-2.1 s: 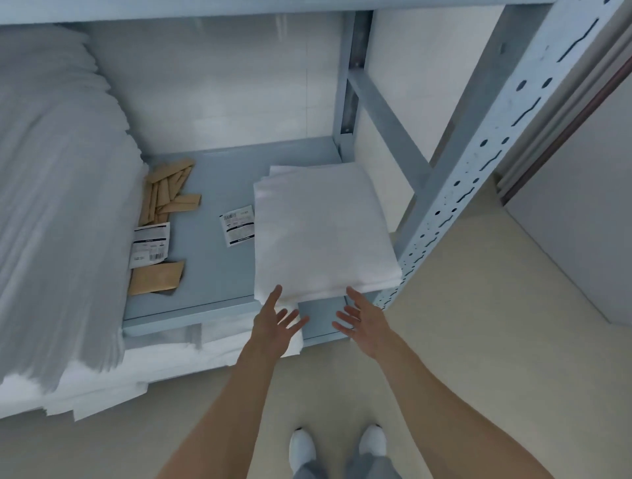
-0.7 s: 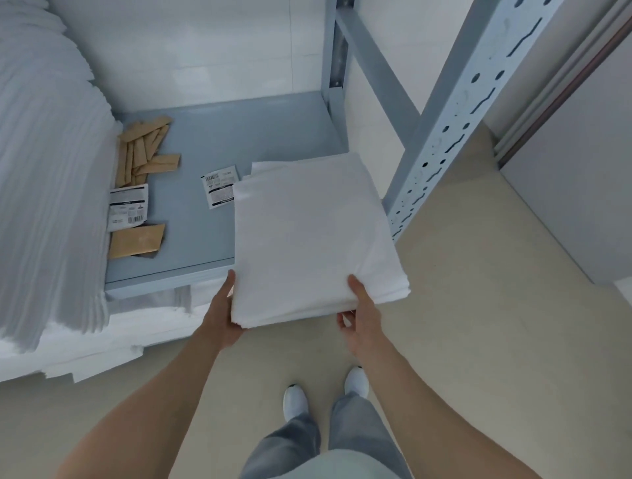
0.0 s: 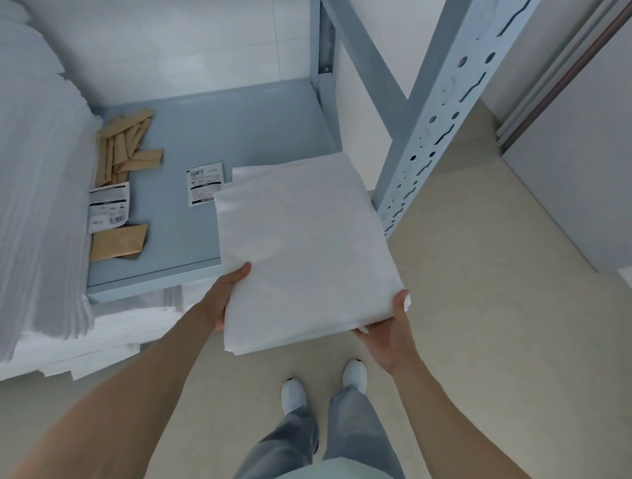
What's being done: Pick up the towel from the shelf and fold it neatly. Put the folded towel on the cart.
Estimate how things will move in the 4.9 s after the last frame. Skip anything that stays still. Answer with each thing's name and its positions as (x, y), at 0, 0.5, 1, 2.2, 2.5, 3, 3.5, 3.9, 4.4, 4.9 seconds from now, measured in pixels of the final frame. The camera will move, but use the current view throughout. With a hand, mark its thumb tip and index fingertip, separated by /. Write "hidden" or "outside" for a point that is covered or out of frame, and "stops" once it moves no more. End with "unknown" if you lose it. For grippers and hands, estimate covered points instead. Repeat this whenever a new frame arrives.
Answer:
folded white towel: (304, 253) (306, 252) (314, 256) (325, 428) (445, 442) outside outside outside outside outside
left hand: (256, 268)/(267, 279) (255, 266)/(263, 277) (258, 278)/(264, 285) (246, 387)/(246, 364) (353, 378)/(338, 351) outside/(616, 312) outside outside outside/(614, 13) outside
right hand: (403, 287)/(365, 287) (387, 237)/(366, 262) (365, 220)/(352, 238) (416, 388)/(413, 373) (572, 432)/(537, 404) outside outside outside outside outside

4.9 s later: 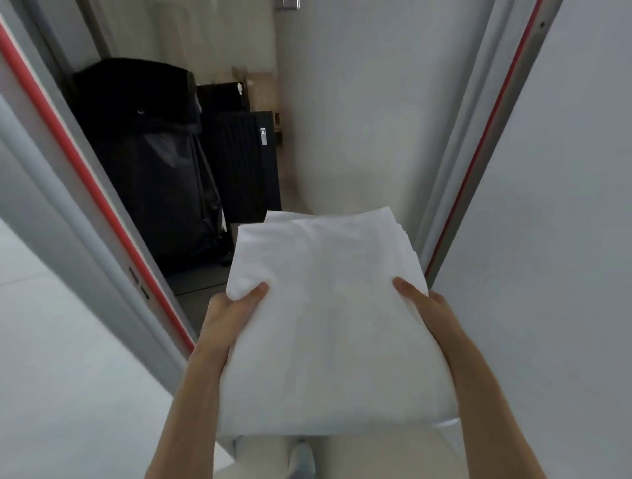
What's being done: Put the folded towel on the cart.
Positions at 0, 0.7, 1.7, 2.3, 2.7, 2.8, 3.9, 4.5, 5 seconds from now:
folded white towel: (331, 321) (329, 167) (320, 112) (308, 97) (295, 96) (291, 95) (250, 105) (244, 117) (244, 131)
left hand: (268, 288)/(261, 300) (301, 144)/(296, 156) (299, 97)/(294, 105) (288, 89)/(286, 96) (277, 88)/(276, 94) (274, 89)/(273, 94) (237, 113)/(240, 118) (235, 124)/(236, 129) (237, 136)/(239, 140)
right hand: (394, 283)/(399, 297) (359, 145)/(363, 157) (340, 94)/(343, 105) (320, 82)/(324, 96) (304, 83)/(307, 96) (300, 84)/(304, 95) (243, 102)/(244, 110) (234, 116)/(237, 124) (233, 129)/(235, 138)

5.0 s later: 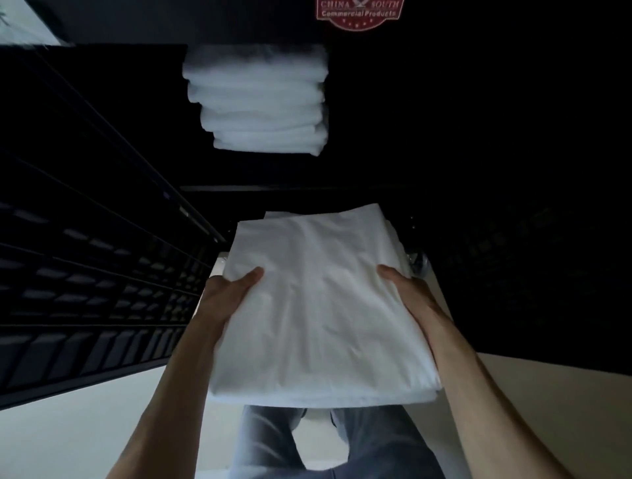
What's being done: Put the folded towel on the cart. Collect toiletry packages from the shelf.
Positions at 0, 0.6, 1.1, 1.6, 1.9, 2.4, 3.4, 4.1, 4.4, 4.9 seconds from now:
folded white towel: (320, 308) (307, 259) (297, 228) (288, 204) (290, 202) (287, 206) (287, 206) (287, 206) (287, 206) hidden
left hand: (264, 271)/(257, 279) (274, 241)/(266, 243) (269, 210)/(263, 209) (260, 190)/(253, 187) (262, 189)/(242, 183) (291, 194)/(291, 179) (248, 217)/(252, 220) outside/(11, 284) outside unknown
right hand: (378, 265)/(395, 277) (344, 234)/(360, 238) (329, 206)/(341, 204) (316, 186)/(326, 184) (317, 188)/(331, 184) (295, 191)/(296, 178) (269, 210)/(274, 208) (101, 201)/(106, 207) outside unknown

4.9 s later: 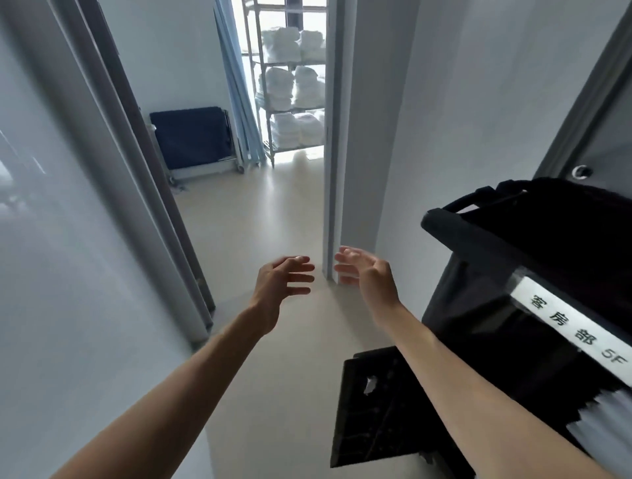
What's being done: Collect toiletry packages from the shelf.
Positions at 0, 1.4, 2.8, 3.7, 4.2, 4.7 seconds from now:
left hand: (296, 262)/(309, 262) (230, 158)/(238, 158) (243, 99)/(247, 98) (282, 88)/(285, 87) (301, 83)/(304, 82) (323, 80)/(325, 80)
right hand: (348, 251)/(339, 249) (268, 155)/(263, 157) (273, 99)/(270, 99) (306, 88)/(303, 88) (318, 83)/(317, 82) (337, 82)/(337, 81)

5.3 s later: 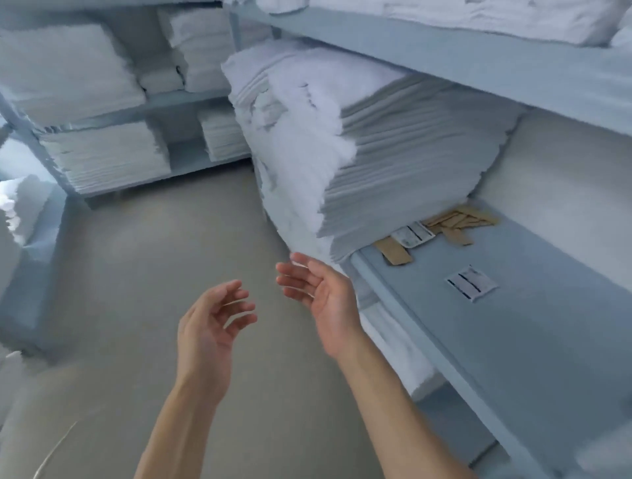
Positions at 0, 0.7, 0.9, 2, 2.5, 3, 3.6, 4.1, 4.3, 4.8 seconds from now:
white and red coffee packet: (471, 282) (471, 282) (471, 282) (471, 282) (471, 297) (485, 329) (490, 325) (521, 378) (507, 380) (531, 407)
white and red coffee packet: (413, 234) (413, 234) (413, 234) (413, 234) (413, 234) (414, 236) (447, 268) (468, 330) (472, 331) (506, 363)
left hand: (227, 287)/(244, 281) (355, 257)/(373, 265) (389, 268)/(405, 277) (420, 293)/(429, 294) (429, 279)/(440, 275) (409, 248)/(407, 237) (434, 261)/(435, 269) (456, 336)/(466, 320) (465, 335)/(471, 321) (508, 366)/(509, 364)
right hand: (309, 262)/(291, 255) (403, 283)/(391, 268) (427, 293)/(417, 278) (440, 308)/(443, 300) (457, 311)/(468, 304) (466, 339)/(478, 330) (484, 323)/(484, 330) (516, 379)/(515, 381) (498, 382)/(495, 381) (509, 405)/(499, 402)

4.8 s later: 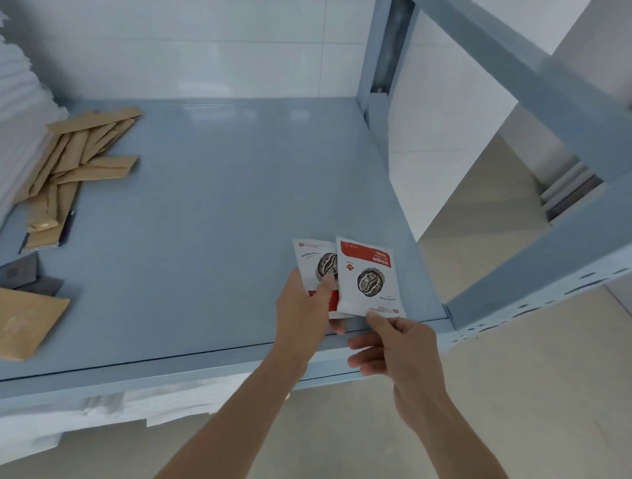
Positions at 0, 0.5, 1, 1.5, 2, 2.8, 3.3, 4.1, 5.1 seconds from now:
wide brown paper packet: (25, 322) (25, 322) (25, 322) (7, 330) (51, 333) (255, 284) (243, 282) (217, 291) (217, 291)
small silver-blue sachet: (9, 330) (9, 330) (9, 330) (9, 330) (9, 330) (9, 330) (9, 330) (6, 335) (27, 325)
small silver-blue sachet: (45, 286) (45, 286) (45, 286) (45, 286) (45, 286) (45, 286) (45, 286) (65, 295) (30, 313)
left hand: (325, 275)/(322, 269) (338, 265)/(302, 241) (157, 296)/(158, 282) (45, 342)/outside (55, 363)/(66, 328) (240, 330)/(243, 312) (194, 320)/(206, 301) (46, 349)/outside (34, 328)/(6, 302)
right hand: (368, 315)/(359, 324) (369, 302)/(366, 330) (227, 290)/(217, 299) (68, 327)/(69, 301) (81, 312)/(56, 329) (273, 283)/(279, 263) (265, 303)/(257, 290) (74, 315)/(80, 282) (73, 332)/(42, 313)

